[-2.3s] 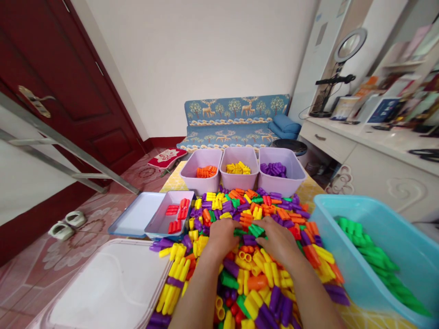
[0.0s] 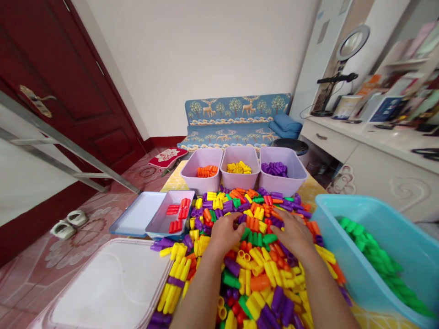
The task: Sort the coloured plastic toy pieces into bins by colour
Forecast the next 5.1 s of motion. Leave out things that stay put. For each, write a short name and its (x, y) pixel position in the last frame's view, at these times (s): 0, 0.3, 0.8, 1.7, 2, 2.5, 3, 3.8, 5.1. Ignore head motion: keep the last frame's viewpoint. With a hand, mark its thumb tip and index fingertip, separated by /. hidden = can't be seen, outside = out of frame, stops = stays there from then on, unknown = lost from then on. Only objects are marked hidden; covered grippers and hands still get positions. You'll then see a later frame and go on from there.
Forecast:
red plastic tube piece: hidden hidden (246, 223) (242, 218) (202, 198) (170, 229) stops
orange plastic tube piece: hidden hidden (254, 222) (253, 217) (255, 218) (261, 216) (245, 220) (251, 217) (256, 216)
yellow plastic tube piece: hidden hidden hidden hidden hidden hidden hidden (227, 207) (240, 219)
left hand: (245, 225)/(244, 215) (250, 234)/(248, 213) (252, 240)/(248, 212) (248, 225)/(243, 218) (206, 197)/(205, 200) (210, 208)/(210, 202) (242, 228)/(245, 216) (227, 219)/(226, 205) (238, 219)/(244, 214)
right hand: (275, 225)/(275, 209) (268, 230)/(265, 211) (258, 237)/(249, 216) (250, 222)/(247, 215) (251, 222)/(248, 218) (257, 218)/(255, 214) (246, 229)/(244, 216) (252, 220)/(253, 214) (255, 218)/(255, 212)

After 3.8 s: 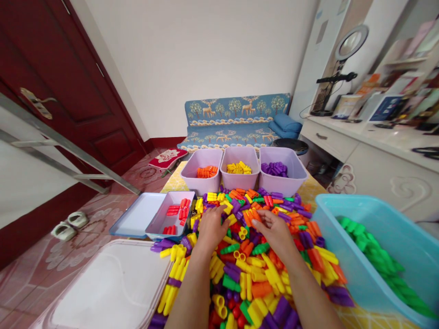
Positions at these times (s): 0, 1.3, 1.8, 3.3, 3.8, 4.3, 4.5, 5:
orange plastic tube piece: (251, 218) (255, 216) (254, 219) (212, 168) hidden hidden hidden hidden
yellow plastic tube piece: (227, 207) (240, 220) (237, 218) hidden hidden hidden hidden hidden
purple plastic tube piece: hidden hidden hidden (233, 213) (236, 213) (243, 216) (241, 214) (244, 219)
left hand: (227, 219)/(226, 205) (238, 220)/(243, 214) (237, 219)/(241, 210) (210, 170)/(206, 164) (235, 221)/(236, 205) (245, 225)/(250, 212) (245, 219)/(249, 217) (241, 215)/(242, 228)

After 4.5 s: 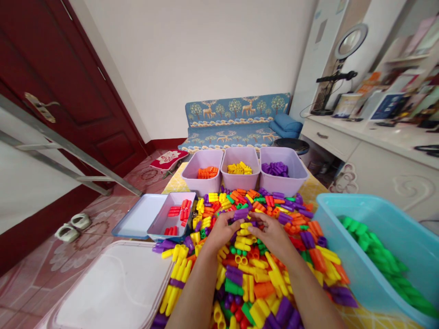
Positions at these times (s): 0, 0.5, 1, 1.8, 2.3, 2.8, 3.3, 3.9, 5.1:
purple plastic tube piece: (241, 215) (245, 219) (249, 221) (277, 180) hidden hidden hidden hidden hidden
orange plastic tube piece: hidden hidden hidden (257, 222) (257, 222) (260, 217) (251, 220) (222, 191) hidden
left hand: (246, 220)/(250, 217) (242, 215)/(243, 228) (246, 218)/(249, 230) (232, 209)/(234, 206) (233, 212)/(237, 209) (237, 219)/(241, 212) (243, 217)/(248, 219) (219, 195)/(217, 192) (235, 223)/(236, 212)
right hand: (249, 227)/(248, 215) (250, 222)/(247, 211) (249, 226)/(246, 220) (281, 192)/(284, 184) (259, 212)/(256, 197) (259, 220)/(257, 217) (255, 218)/(256, 216) (254, 221)/(253, 220) (249, 233)/(243, 221)

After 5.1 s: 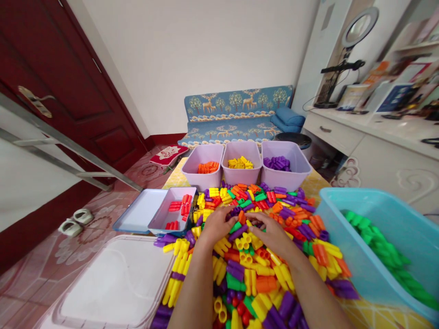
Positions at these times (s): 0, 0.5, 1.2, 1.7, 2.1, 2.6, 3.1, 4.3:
purple plastic tube piece: hidden hidden hidden (247, 214) (252, 212) (251, 213) (258, 216) hidden
purple plastic tube piece: hidden hidden hidden hidden (233, 215) (233, 215) (234, 215) (223, 204)
left hand: (236, 218)/(237, 207) (234, 214)/(237, 207) (232, 207)/(232, 204) (241, 211)/(242, 208) (227, 202)/(228, 203) (229, 203)/(229, 202) (233, 222)/(238, 207) (229, 204)/(225, 212)
right hand: (251, 227)/(244, 216) (249, 227)/(247, 229) (247, 237)/(242, 229) (251, 220)/(249, 217) (253, 215)/(250, 205) (250, 217)/(251, 210) (257, 216)/(258, 209) (247, 195)/(244, 187)

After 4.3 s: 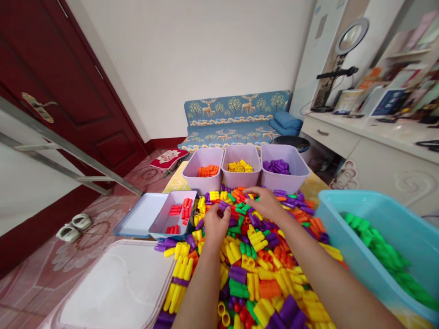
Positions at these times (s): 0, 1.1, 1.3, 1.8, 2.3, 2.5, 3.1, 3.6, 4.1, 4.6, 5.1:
green plastic tube piece: hidden (262, 225) (257, 228) (260, 229) (381, 214) hidden hidden hidden hidden hidden hidden
red plastic tube piece: hidden (249, 213) (245, 218) (239, 215) (241, 216) (241, 215) (246, 213) (173, 213) hidden hidden hidden
bunch of red plastic tube pieces: hidden hidden hidden hidden hidden hidden hidden (215, 222) (220, 223) (224, 223) (228, 219)
left hand: (229, 208)/(226, 216) (241, 218)/(243, 205) (250, 223)/(252, 213) (234, 208)/(231, 220) (237, 209)/(233, 221) (237, 209)/(236, 221) (239, 212)/(238, 209) (203, 200)/(207, 196) (236, 222)/(230, 209) (221, 234)/(227, 218) (231, 228)/(233, 206)
right hand: (248, 199)/(244, 191) (262, 228)/(262, 225) (257, 232)/(257, 229) (262, 231)/(264, 229) (374, 204)/(365, 202) (304, 201)/(301, 195) (256, 217)/(256, 208) (259, 216)/(257, 211) (254, 224)/(251, 213) stops

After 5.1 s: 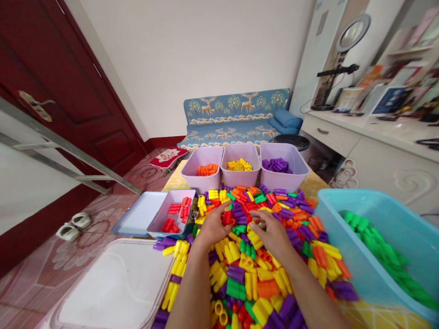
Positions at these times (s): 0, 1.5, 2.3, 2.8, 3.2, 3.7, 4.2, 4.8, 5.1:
bunch of red plastic tube pieces: (227, 218) (238, 221) (241, 217) (184, 200) (174, 217) stops
yellow plastic tube piece: hidden hidden hidden hidden hidden hidden hidden (252, 220) (251, 160)
left hand: (230, 227)/(232, 204) (246, 229)/(248, 211) (248, 224)/(249, 211) (189, 199)/(186, 190) (214, 217)/(215, 207) (229, 237)/(236, 222) (239, 221)/(243, 208) (231, 214)/(230, 211) (232, 215)/(229, 208)
right hand: (252, 223)/(248, 214) (251, 224)/(248, 219) (251, 222)/(246, 211) (258, 216)/(258, 202) (259, 223)/(255, 214) (260, 250)/(249, 222) (251, 231)/(244, 211) (255, 221)/(249, 211) (251, 180)/(254, 166)

